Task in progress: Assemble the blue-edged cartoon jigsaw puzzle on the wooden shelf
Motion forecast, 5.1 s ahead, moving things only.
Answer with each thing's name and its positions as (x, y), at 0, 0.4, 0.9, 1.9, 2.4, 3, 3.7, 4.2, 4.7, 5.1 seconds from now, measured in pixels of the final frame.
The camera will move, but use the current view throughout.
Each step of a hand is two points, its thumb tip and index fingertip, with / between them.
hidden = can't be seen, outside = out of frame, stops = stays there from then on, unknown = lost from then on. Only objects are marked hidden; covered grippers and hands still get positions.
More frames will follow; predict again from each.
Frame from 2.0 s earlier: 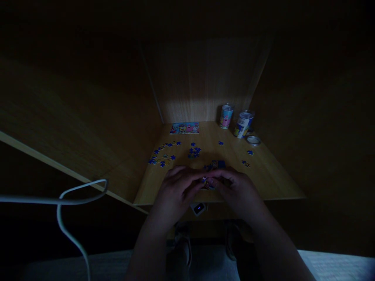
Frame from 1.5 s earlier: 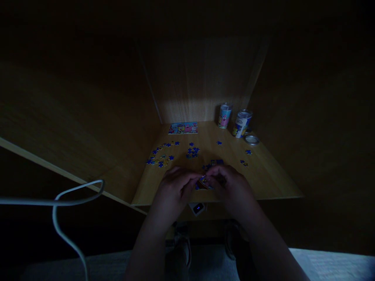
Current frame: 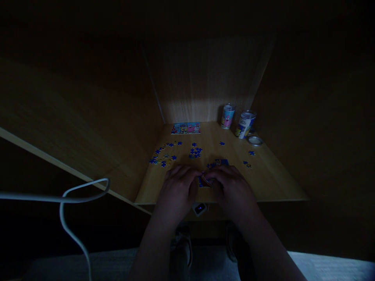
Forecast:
left hand: (194, 180)/(204, 176) (202, 184)/(210, 181) (201, 183)/(208, 179) (195, 181)/(203, 179) (194, 178)/(200, 175) (195, 179)/(202, 175) (196, 182)/(207, 177) (200, 185)/(210, 176) stops

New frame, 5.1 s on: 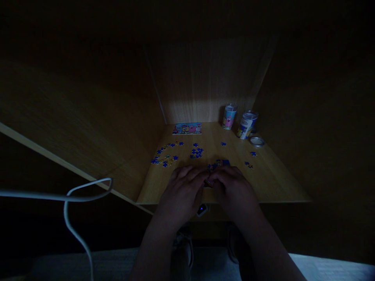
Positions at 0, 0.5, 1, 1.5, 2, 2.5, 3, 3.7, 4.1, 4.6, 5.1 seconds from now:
partly assembled cartoon puzzle: (216, 170) (216, 170) (216, 170) (216, 170) (216, 170) (216, 170) (216, 170) (221, 175) stops
left hand: (201, 185)/(212, 176) (201, 183)/(210, 175) (203, 184)/(212, 178) (203, 184)/(211, 179) (204, 185)/(212, 176) (200, 181)/(207, 171) (194, 176)/(202, 173) (205, 186)/(214, 177) (196, 176)/(201, 174) (201, 181)/(206, 185) (200, 181)/(205, 185)
right hand: (216, 180)/(210, 184) (217, 178)/(212, 179) (215, 178)/(211, 179) (213, 178)/(209, 177) (216, 177)/(211, 175) (217, 178)/(212, 175) (244, 170)/(236, 167) (249, 166)/(251, 168) (248, 167)/(251, 171) (250, 167)/(254, 173) (251, 169)/(254, 175)

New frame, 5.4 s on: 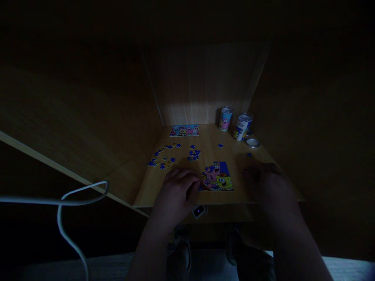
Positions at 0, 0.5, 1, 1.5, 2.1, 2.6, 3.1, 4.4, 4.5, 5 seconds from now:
blue patterned puzzle piece: hidden hidden (219, 173) (215, 172) (209, 174) (209, 174) (209, 174) hidden hidden hidden
left hand: (198, 183)/(204, 187) (197, 183)/(203, 187) (199, 183)/(202, 179) (200, 188)/(210, 183) (201, 187)/(209, 183) (198, 182)/(204, 178) (199, 183)/(205, 180) (202, 185)/(207, 179) (202, 185)/(208, 179) (200, 183)/(204, 179)
right hand: (248, 171)/(251, 172) (246, 172)/(246, 173) (221, 174)/(221, 175) (222, 175)/(217, 174) (222, 181)/(211, 179) stops

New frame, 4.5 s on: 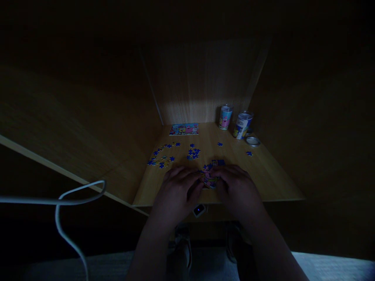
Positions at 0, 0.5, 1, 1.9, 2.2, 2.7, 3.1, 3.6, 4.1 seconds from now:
left hand: (201, 184)/(206, 178) (199, 182)/(203, 178) (193, 178)/(196, 174) (197, 182)/(202, 178) (179, 171)/(179, 167) (190, 175)/(186, 163) (199, 180)/(201, 161) (201, 164)/(201, 155) (186, 173)/(183, 162)
right hand: (221, 180)/(211, 178) (221, 180)/(211, 178) (264, 166)/(261, 160) (244, 170)/(244, 159) (242, 171)/(241, 163) (242, 169)/(241, 165) stops

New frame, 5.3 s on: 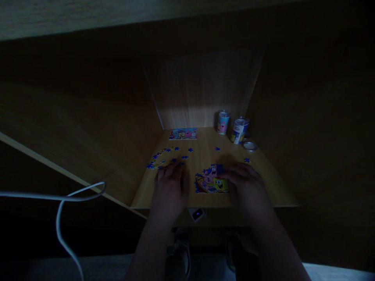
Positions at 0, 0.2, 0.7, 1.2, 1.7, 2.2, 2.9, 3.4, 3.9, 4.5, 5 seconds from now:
partly assembled cartoon puzzle: (212, 180) (211, 181) (210, 184) (210, 184) (209, 184) (209, 184) (209, 184) (209, 184) (207, 184) stops
small blue puzzle piece: hidden (188, 167) (193, 171) (190, 176) (185, 180) (183, 181) (180, 183) (182, 181) (191, 178) (195, 175) (195, 176)
left hand: (185, 175)/(186, 168) (189, 178)/(190, 173) (185, 177)/(185, 176) (188, 179)/(189, 180) (173, 181)/(182, 172) (172, 189)/(188, 182) (170, 187)/(184, 181) (180, 182)/(181, 181) (190, 179)/(190, 177) (190, 175)/(195, 175) (190, 175)/(196, 175)
right hand: (231, 181)/(219, 177) (231, 184)/(215, 181) (226, 183)/(214, 184) (224, 182)/(215, 184) (225, 182)/(216, 184) (225, 183)/(217, 184) (225, 182)/(217, 184) (225, 183)/(217, 184) (223, 184)/(215, 184) (221, 185)/(212, 186) (221, 186)/(212, 185)

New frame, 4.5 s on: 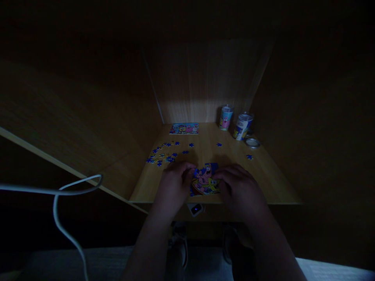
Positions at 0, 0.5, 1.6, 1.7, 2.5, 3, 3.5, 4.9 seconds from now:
small blue puzzle piece: (250, 157) (250, 157) (250, 157) (250, 157) hidden hidden (233, 166) (233, 166)
left hand: (191, 170)/(196, 170) (191, 170)/(197, 171) (190, 176)/(198, 179) (190, 176)/(198, 179) (157, 170)/(162, 162) (163, 170)/(168, 167) (163, 170)/(168, 167) (147, 178)/(151, 157)
right hand: (223, 182)/(213, 181) (222, 182)/(213, 181) (222, 181)/(213, 181) (223, 181)/(213, 181) (248, 172)/(244, 163) (245, 170)/(245, 159) (242, 172)/(239, 166) (243, 170)/(242, 167)

